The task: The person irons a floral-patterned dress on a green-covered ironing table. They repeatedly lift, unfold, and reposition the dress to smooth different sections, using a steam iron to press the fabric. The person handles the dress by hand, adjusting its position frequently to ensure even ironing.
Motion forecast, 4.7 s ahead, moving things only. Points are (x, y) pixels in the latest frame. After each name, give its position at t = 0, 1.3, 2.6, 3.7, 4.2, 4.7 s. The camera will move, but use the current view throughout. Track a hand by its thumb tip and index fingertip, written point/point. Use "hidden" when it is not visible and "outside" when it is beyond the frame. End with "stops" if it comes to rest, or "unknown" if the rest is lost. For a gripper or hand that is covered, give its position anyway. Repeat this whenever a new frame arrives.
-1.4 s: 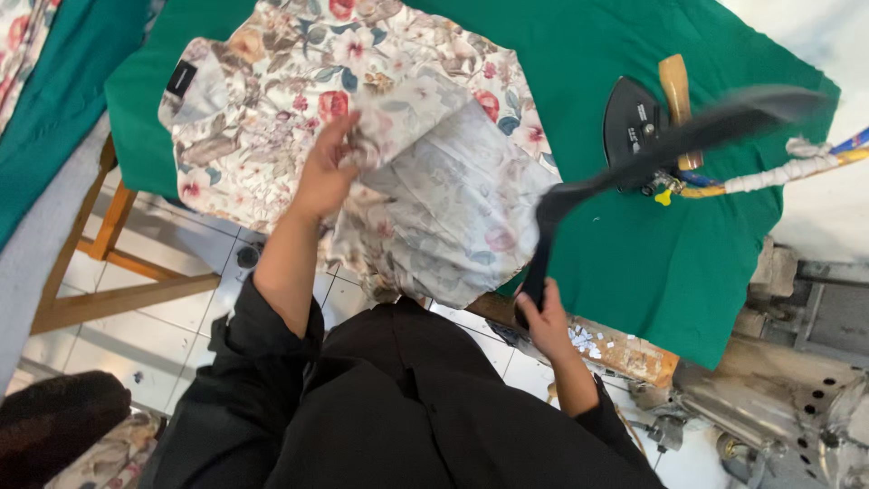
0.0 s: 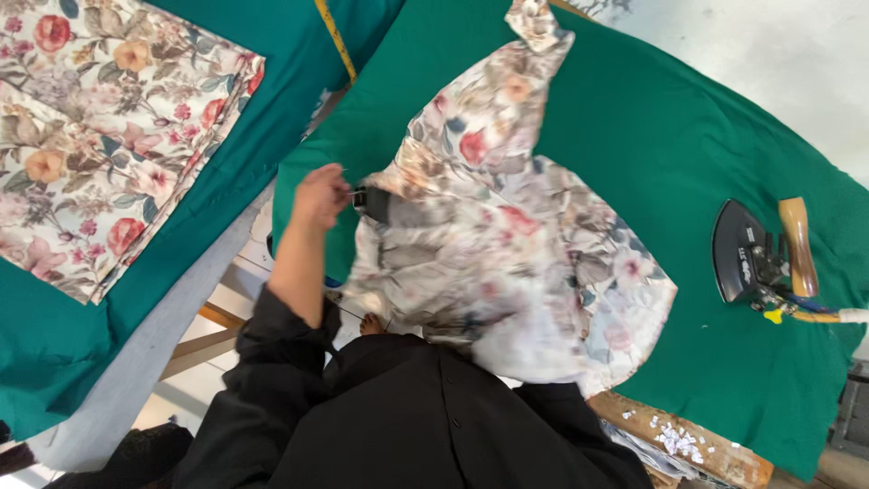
white blouse with pink flowers: (502, 238) (618, 195) (562, 232) outside outside outside
black clothes hanger: (376, 205) hidden (468, 313) outside outside outside
right hand: (458, 269)/(455, 246) outside (599, 366)/(614, 345) outside outside outside

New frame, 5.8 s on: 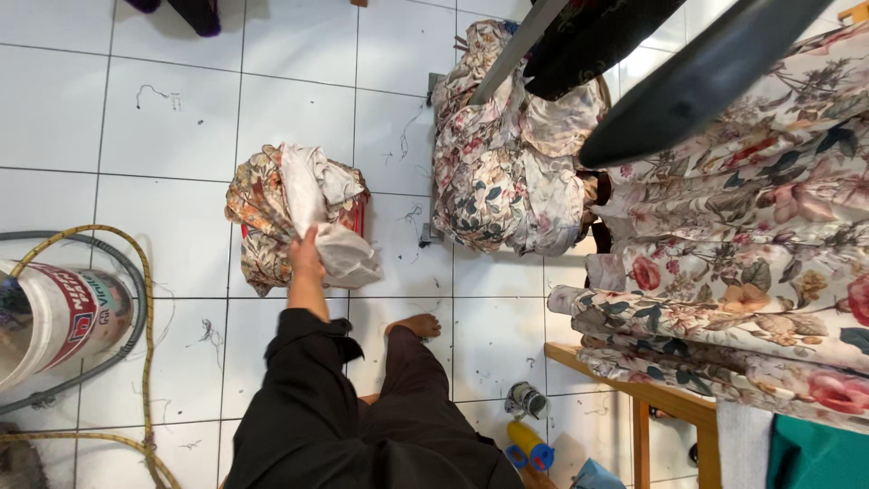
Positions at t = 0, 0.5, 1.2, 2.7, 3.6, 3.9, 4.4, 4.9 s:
cream blouse with orange flowers: (310, 211) (405, 276) outside outside outside outside outside outside
left hand: (324, 224)/(314, 225) (459, 379)/(458, 363) (539, 408)/(548, 376) outside (645, 462)/(637, 461) outside outside outside
right hand: (519, 438)/(536, 426) (473, 410)/(490, 375) outside outside outside outside outside outside

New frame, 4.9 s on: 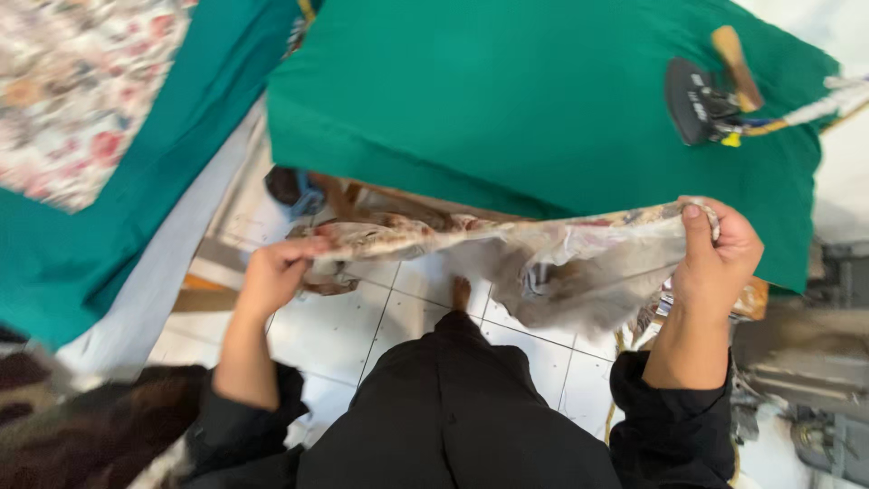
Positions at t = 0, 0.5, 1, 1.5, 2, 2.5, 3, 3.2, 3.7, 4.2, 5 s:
cream blouse with orange flowers: (516, 258) (551, 202) (526, 173) (507, 198) (479, 182) (473, 196) (453, 186) (440, 166) (488, 213) (488, 213) (515, 240)
black steam iron with light wooden handle: (709, 99) (709, 99) (709, 99) (690, 132) (510, 120) (543, 100) (514, 189) (497, 170) (616, 146) (720, 112) (720, 112)
left hand: (305, 261)/(322, 247) (405, 53)/(401, 55) (456, 72)/(448, 70) (444, 98)/(438, 98) (457, 198)/(449, 180) (446, 191)/(440, 187) (436, 171)/(429, 167) (435, 160)/(428, 157) (312, 273)/(295, 264) (342, 192)/(332, 184) (352, 61)/(358, 63)
right hand: (690, 210)/(690, 204) (762, 174)/(751, 179) (652, 120)/(668, 114) (706, 129)/(711, 129) (515, 110)/(517, 109) (557, 90)/(555, 75) (525, 195)/(515, 188) (504, 175)/(495, 168) (642, 148)/(641, 134) (672, 136)/(687, 130) (809, 218)/(807, 210)

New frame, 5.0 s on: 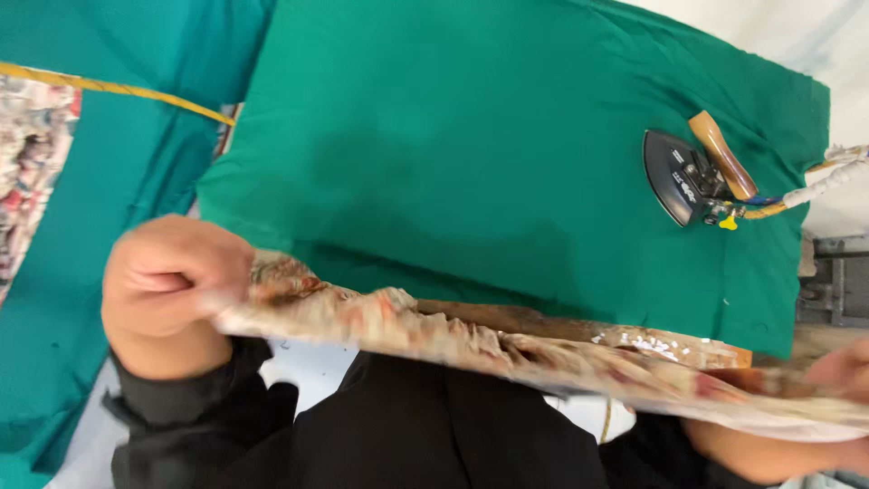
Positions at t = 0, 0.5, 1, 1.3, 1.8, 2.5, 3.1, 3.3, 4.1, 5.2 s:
cream blouse with orange flowers: (475, 353) (404, 253) (381, 278) (379, 290) (375, 302) (380, 311) (364, 300) (382, 313) (388, 313) (434, 277)
left hand: (238, 285)/(246, 281) (395, 247)/(397, 246) (362, 267)/(369, 258) (354, 271)/(360, 267) (352, 304)/(356, 299) (342, 319)/(342, 312) (321, 341)/(316, 348) (305, 359)/(301, 323) (323, 323)/(312, 308) (192, 195)/(207, 199)
right hand: (782, 356)/(780, 344) (444, 251)/(448, 240) (365, 273)/(362, 262) (366, 299)/(366, 292) (351, 314)/(350, 304) (357, 306)/(358, 304) (366, 306)/(354, 290) (396, 298)/(365, 283) (400, 319)/(402, 325) (651, 311)/(638, 287)

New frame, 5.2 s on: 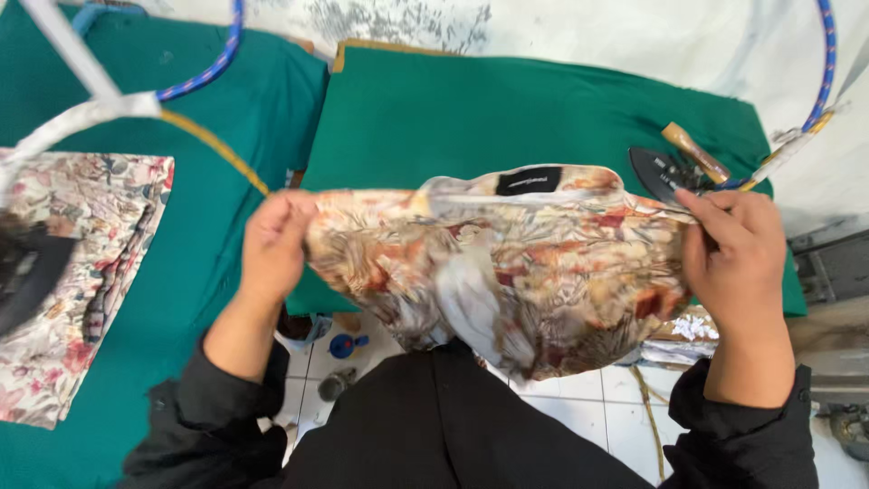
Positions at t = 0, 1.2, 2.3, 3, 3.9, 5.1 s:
cream blouse with orange flowers: (496, 272) (557, 147) (482, 195) (480, 217) stops
black steam iron with light wooden handle: (676, 168) (676, 168) (676, 168) (676, 168) (676, 168) (695, 212)
left hand: (307, 213)/(317, 217) outside (403, 210)/(396, 203) (311, 277)/(296, 275) (437, 269)/(436, 257) (353, 279)/(339, 278)
right hand: (695, 222)/(683, 199) outside (567, 228)/(561, 200) (633, 290)/(650, 297) (583, 264)/(581, 268) (683, 216)/(689, 226)

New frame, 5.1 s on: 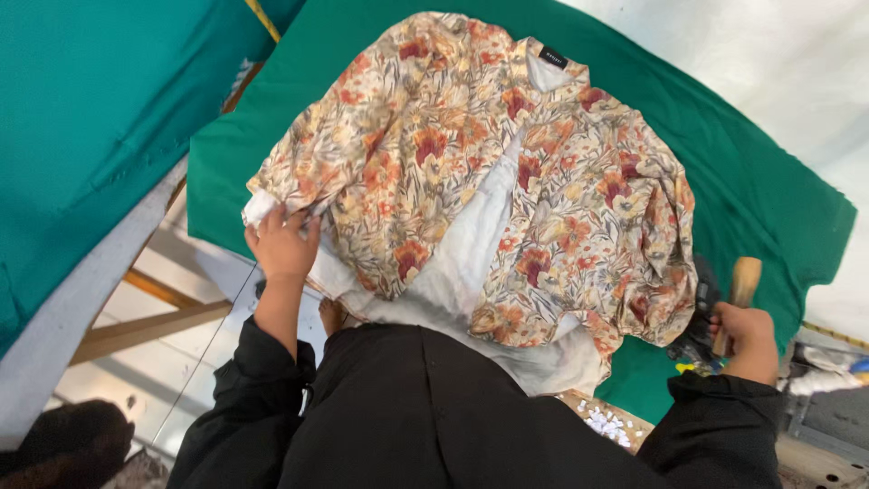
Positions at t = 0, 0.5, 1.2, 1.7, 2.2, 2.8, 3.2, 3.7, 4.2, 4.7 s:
cream blouse with orange flowers: (489, 204) (507, 195) (496, 227) (500, 201) (489, 197) (486, 205) (483, 211) (476, 200) (472, 209) (466, 206)
black steam iron with light wooden handle: (717, 312) (445, 277) (521, 156) (481, 332) (703, 323) (704, 294) stops
left hand: (316, 218)/(301, 210) (322, 184)/(303, 180) (313, 213)/(300, 199) (269, 169)/(261, 157) (298, 323)/(298, 314) (379, 262)/(389, 247) (418, 271)/(421, 266) (421, 243)/(421, 238) (428, 263)/(429, 259) (436, 274)/(439, 267)
right hand: (707, 301)/(706, 313) (469, 289)/(477, 276) (540, 158)/(554, 154) (506, 339)/(521, 311) (718, 307)/(724, 314) (485, 313)/(489, 306) (475, 293)/(474, 287) (467, 274)/(467, 266) (447, 271)/(447, 265) (448, 279)/(447, 253)

